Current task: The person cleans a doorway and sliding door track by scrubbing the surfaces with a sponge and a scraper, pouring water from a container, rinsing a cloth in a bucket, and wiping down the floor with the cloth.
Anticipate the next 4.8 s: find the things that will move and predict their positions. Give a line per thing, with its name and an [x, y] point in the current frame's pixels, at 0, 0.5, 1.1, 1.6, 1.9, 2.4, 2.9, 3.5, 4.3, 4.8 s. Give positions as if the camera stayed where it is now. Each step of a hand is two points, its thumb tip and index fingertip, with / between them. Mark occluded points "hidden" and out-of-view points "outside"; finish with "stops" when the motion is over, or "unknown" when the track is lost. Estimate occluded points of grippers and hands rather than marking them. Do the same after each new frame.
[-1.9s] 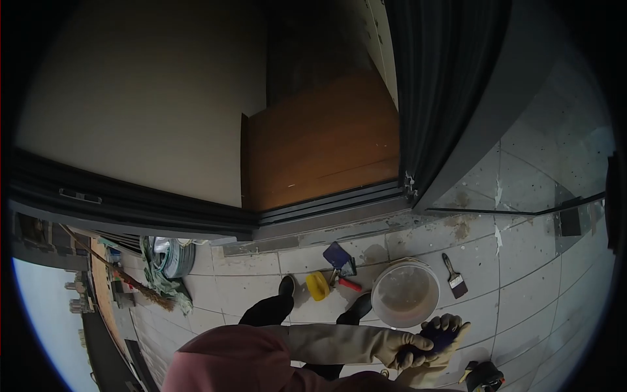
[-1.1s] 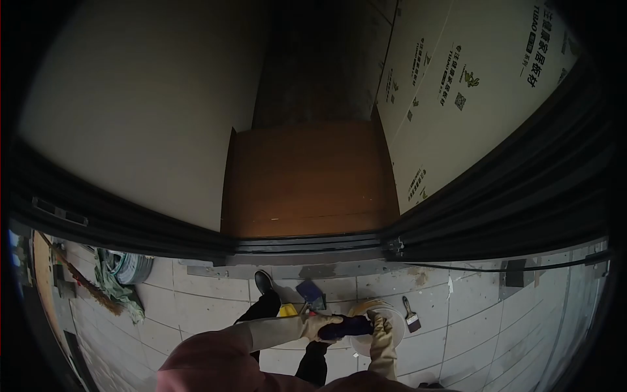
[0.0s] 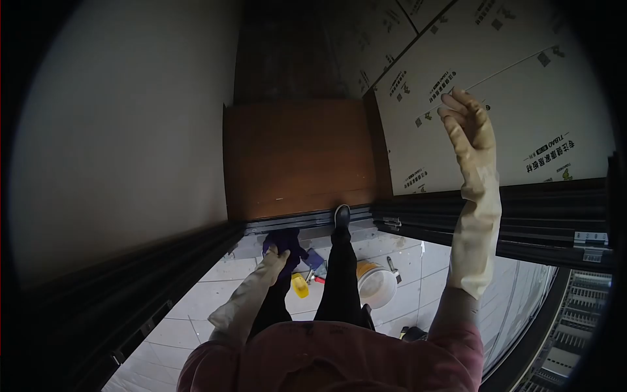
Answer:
purple cloth: [285, 245] [307, 230] [273, 197] [243, 194] [244, 197] [238, 164] [278, 114] [364, 156] [366, 107] [381, 134]
left hand: [289, 247]/[291, 245] [312, 237]/[314, 245] [267, 207]/[268, 205] [246, 214]/[232, 210] [246, 225]/[239, 224] [244, 171]/[239, 165] [247, 162]/[243, 157] stops
right hand: [438, 130]/[446, 105] [304, 211]/[301, 210] [300, 181]/[297, 184] [234, 169]/[235, 166] [234, 216]/[231, 210] [232, 146]/[229, 141] [285, 105]/[285, 99] [367, 156]/[370, 154] [369, 99]/[367, 89] [373, 112]/[371, 105]

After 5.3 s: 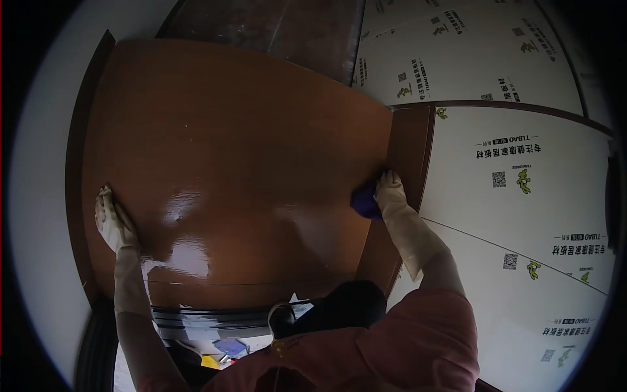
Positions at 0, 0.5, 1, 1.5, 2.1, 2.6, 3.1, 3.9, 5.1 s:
purple cloth: [367, 199] [385, 163] [388, 156] [377, 183] [388, 141] [356, 280] [350, 288] [256, 228] [154, 154]
left hand: [113, 203]/[106, 186] [162, 165]/[152, 147] [162, 166]/[152, 147] [162, 164]/[153, 146] [166, 163]/[156, 145] [167, 159]/[156, 144] [167, 161]/[157, 144] [165, 164]/[153, 147] [174, 367]/[171, 356]
right hand: [382, 190]/[381, 177] [403, 152]/[406, 135] [403, 120]/[407, 108] [391, 144]/[394, 132] [397, 130]/[396, 118] [366, 265]/[366, 256] [367, 291]/[362, 282] [226, 254]/[213, 243] [170, 150]/[164, 131]

